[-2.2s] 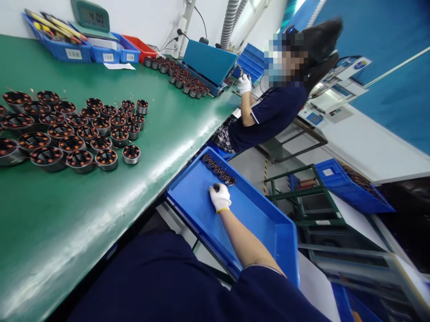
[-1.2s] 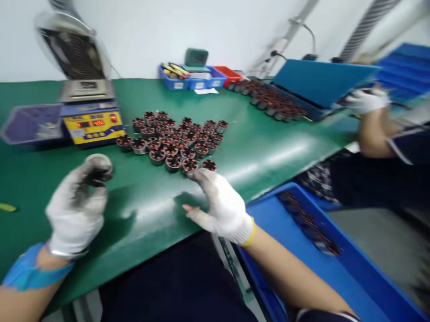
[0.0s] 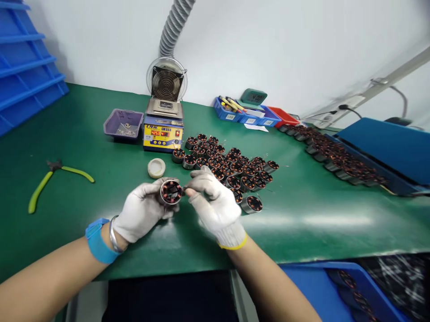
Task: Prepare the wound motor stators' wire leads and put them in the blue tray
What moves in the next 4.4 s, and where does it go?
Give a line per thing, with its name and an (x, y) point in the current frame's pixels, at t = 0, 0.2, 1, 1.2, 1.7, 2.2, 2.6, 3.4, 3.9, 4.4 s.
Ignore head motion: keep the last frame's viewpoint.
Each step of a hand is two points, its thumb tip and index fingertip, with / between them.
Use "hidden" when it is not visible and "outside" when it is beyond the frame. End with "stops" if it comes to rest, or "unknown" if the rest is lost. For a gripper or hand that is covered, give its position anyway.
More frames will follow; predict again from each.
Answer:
copper-wound motor stator: (171, 192) (175, 225) (184, 204) (179, 202) (190, 199) (190, 196) (188, 199) (176, 172) (174, 165) (178, 168)
left hand: (160, 180)/(171, 183) (154, 174)/(155, 191) (188, 205)/(182, 186) (184, 199)/(181, 184) (175, 208)/(162, 212) (173, 190)/(167, 198) (159, 177)/(150, 188) (162, 184)/(147, 150) (156, 177)/(151, 154) (157, 176)/(154, 157)
right hand: (187, 189)/(184, 193) (178, 206)/(178, 211) (209, 197)/(213, 208) (202, 204)/(201, 185) (191, 200)/(184, 185) (194, 198)/(190, 182) (196, 201)/(188, 186) (173, 180)/(171, 166) (162, 173)/(164, 163) (171, 171)/(167, 162)

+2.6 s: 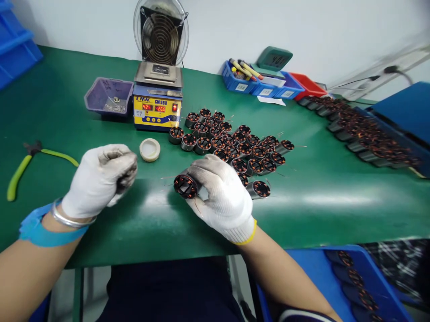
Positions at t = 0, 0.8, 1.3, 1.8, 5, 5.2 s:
copper-wound motor stator: (187, 185) (170, 155) (165, 148) (170, 150) hidden hidden
left hand: (148, 163)/(137, 176) (157, 169)/(138, 129) (150, 161)/(145, 134) (152, 159)/(148, 138) unknown
right hand: (193, 190)/(183, 174) (169, 164)/(168, 148) (156, 157)/(159, 144) (166, 154)/(163, 144) unknown

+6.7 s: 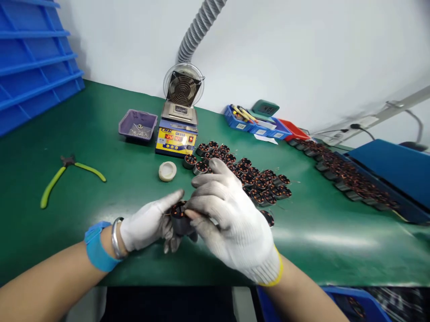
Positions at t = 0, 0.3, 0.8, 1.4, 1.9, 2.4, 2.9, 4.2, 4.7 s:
copper-wound motor stator: (181, 218) (188, 234) (177, 199) (181, 211) (190, 202) (187, 179) (185, 175) (200, 128) (193, 91)
left hand: (187, 195)/(190, 205) (170, 178)/(176, 195) (197, 205)/(180, 184) (184, 203)/(179, 202) (181, 191)/(174, 198) (174, 186)/(156, 152) (168, 183)/(168, 158) (168, 182)/(166, 157) (176, 179)/(163, 156)
right hand: (192, 209)/(188, 211) (191, 212)/(186, 214) (191, 213)/(197, 188) (185, 216)/(188, 191) (196, 208)/(200, 189) (189, 189)/(191, 172) (178, 182)/(179, 169) (192, 142)/(190, 136) (185, 88)/(190, 95)

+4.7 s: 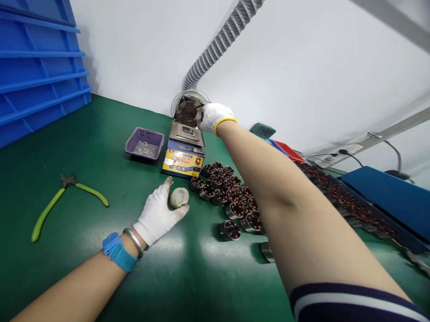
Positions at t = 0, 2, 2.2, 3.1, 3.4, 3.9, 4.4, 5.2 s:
copper-wound motor stator: (229, 231) (229, 231) (229, 231) (188, 231) (185, 241) (194, 247) (194, 238) (207, 239)

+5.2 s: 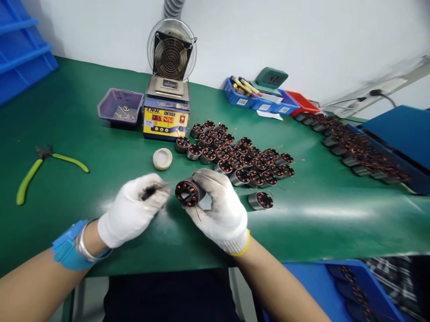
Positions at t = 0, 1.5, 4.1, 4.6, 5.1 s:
copper-wound motor stator: (189, 192) (191, 158) outside hidden hidden
left hand: (168, 188)/(160, 196) (166, 178)/(158, 147) unknown
right hand: (190, 199)/(188, 179) (183, 161)/(178, 148) outside outside (256, 205)/(264, 183)

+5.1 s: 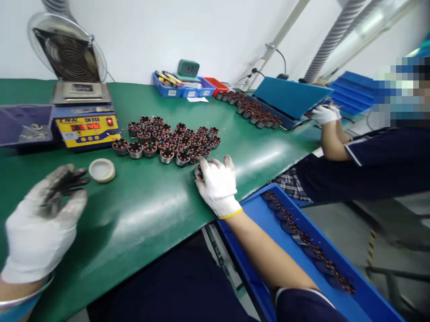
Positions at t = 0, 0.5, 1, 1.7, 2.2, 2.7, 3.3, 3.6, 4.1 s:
copper-wound motor stator: (202, 173) (166, 193) (146, 198) (103, 208) (92, 217) (105, 208) (133, 191) (133, 195) (133, 180)
left hand: (87, 190)/(69, 166) (125, 200)/(132, 195) unknown
right hand: (197, 176)/(197, 157) (167, 197)/(162, 175) (126, 204)/(126, 182) (105, 185)/(107, 190) (89, 206)/(83, 213) (119, 203)/(115, 172) (132, 202)/(123, 178) (129, 206)/(126, 184) (128, 188)/(125, 170)

